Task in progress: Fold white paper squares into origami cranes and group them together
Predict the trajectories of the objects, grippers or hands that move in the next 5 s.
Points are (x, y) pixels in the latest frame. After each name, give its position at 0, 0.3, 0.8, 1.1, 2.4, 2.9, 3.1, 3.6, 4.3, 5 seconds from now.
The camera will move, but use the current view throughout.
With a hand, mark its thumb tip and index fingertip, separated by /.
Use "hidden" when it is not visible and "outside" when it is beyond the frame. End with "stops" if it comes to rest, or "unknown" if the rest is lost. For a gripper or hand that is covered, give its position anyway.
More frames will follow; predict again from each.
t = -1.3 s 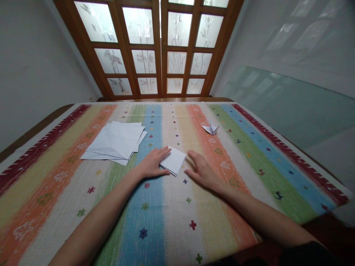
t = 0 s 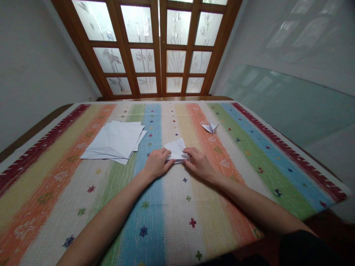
left hand: (174, 160)/(170, 157) (171, 160)/(170, 162) (170, 157)/(169, 160) (173, 160)/(172, 163) (175, 167)/(172, 142) (176, 165)/(172, 140) (176, 159)/(172, 139) (178, 161)/(184, 148) (174, 152)/(180, 152) (174, 155)/(173, 155)
right hand: (185, 159)/(182, 154) (187, 161)/(184, 151) (183, 160)/(181, 161) (171, 168)/(172, 163) (181, 165)/(176, 165) (179, 166)/(171, 154) (179, 165)/(174, 154) (179, 163)/(173, 159) (184, 167)/(179, 164) (187, 161)/(184, 161)

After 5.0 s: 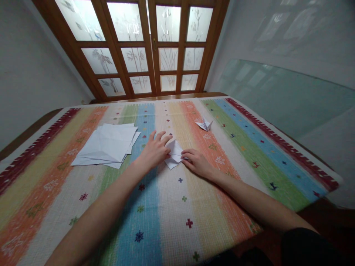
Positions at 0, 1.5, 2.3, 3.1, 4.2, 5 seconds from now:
partly folded white paper square: (174, 154) (174, 154) (169, 157) (166, 156) (170, 155) (173, 172)
left hand: (169, 156)/(168, 156) (169, 147)/(174, 146) (172, 146)/(171, 134) (163, 158)/(165, 162) (163, 160)/(167, 156) (170, 147)/(170, 149)
right hand: (182, 160)/(180, 160) (182, 155)/(181, 155) (183, 156)/(175, 156) (173, 155)/(167, 160) (173, 153)/(171, 143) (171, 153)/(170, 154)

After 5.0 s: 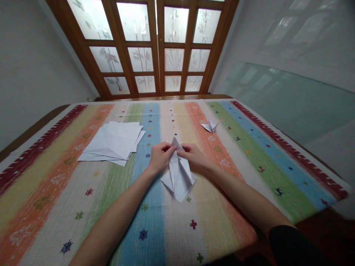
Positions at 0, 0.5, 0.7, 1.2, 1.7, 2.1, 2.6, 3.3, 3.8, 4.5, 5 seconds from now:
partly folded white paper square: (178, 172) (180, 175) (180, 175) (179, 177) (178, 180) (176, 182) (177, 182) (178, 181) (184, 175) (177, 167) (175, 168)
left hand: (175, 147)/(175, 149) (177, 150)/(174, 154) (180, 151)/(176, 153) (176, 147)/(176, 152) (179, 150)/(177, 155) (179, 152)/(178, 155) (179, 151)/(177, 154) (178, 149)/(177, 152) (178, 151)/(175, 157) (172, 158)/(177, 154) (169, 159)/(174, 159)
right hand: (176, 153)/(175, 154) (178, 147)/(178, 149) (178, 149)/(179, 150) (177, 150)/(178, 150) (176, 149)/(178, 150) (177, 148)/(179, 151) (177, 147)/(178, 150) (176, 146)/(177, 149) (181, 151)/(180, 149) (182, 156)/(179, 157) (181, 163)/(178, 159)

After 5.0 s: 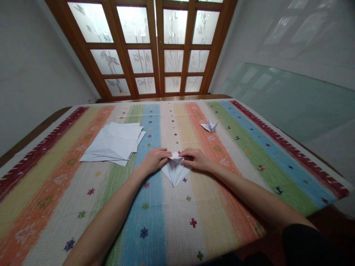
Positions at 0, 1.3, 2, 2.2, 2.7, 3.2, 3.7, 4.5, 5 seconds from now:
partly folded white paper square: (175, 168) (174, 165) (172, 162) (172, 163) (172, 163) (174, 161) (173, 163) (179, 153) (176, 156)
left hand: (169, 158)/(174, 159) (169, 158)/(174, 157) (173, 170)/(170, 146) (172, 177)/(172, 153) (173, 178)/(171, 153) (173, 175)/(170, 153) (170, 167)/(166, 147) (171, 165)/(170, 151) (173, 170)/(173, 158)
right hand: (181, 162)/(178, 158) (180, 156)/(178, 157) (177, 157)/(177, 158) (176, 160)/(173, 161) (177, 168)/(171, 167) (181, 184)/(172, 184) (177, 159)/(178, 147) (171, 169)/(169, 167) (174, 165)/(173, 148)

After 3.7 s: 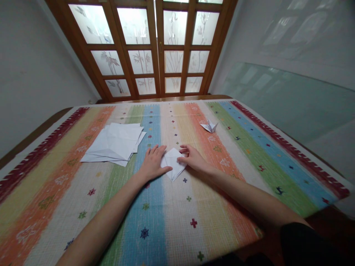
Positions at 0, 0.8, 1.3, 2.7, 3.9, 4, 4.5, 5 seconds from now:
partly folded white paper square: (173, 163) (179, 153) (176, 156) (175, 157) (172, 153) (172, 153) (172, 153) (177, 158)
left hand: (170, 168)/(166, 148) (171, 165)/(171, 151) (174, 171)/(174, 158) (173, 164)/(172, 149) (167, 167)/(165, 145) (167, 165)/(165, 145) (169, 160)/(166, 143) (171, 177)/(184, 166)
right hand: (178, 160)/(178, 148) (171, 169)/(170, 168) (174, 165)/(174, 148) (184, 152)/(186, 153) (166, 174)/(164, 159) (166, 174)/(164, 159) (172, 173)/(172, 169) (176, 172)/(171, 167)

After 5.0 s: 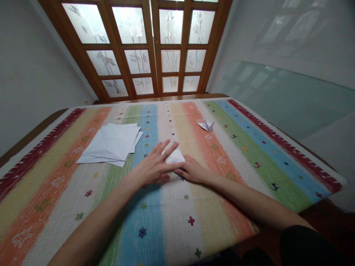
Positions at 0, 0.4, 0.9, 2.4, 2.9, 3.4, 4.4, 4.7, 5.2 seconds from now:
left hand: (168, 176)/(181, 164) (164, 166)/(165, 165) (168, 166)/(168, 162) (169, 150)/(169, 140) (170, 146)/(175, 147) (170, 158)/(170, 157) (166, 160)/(166, 163) (168, 164)/(165, 164) (169, 168)/(169, 158)
right hand: (174, 171)/(169, 166) (177, 171)/(173, 167) (179, 171)/(177, 170) (177, 171)/(174, 169) (186, 156)/(179, 157) (180, 162)/(178, 162) (173, 160)/(172, 163) (171, 160)/(169, 163) (179, 155)/(179, 146)

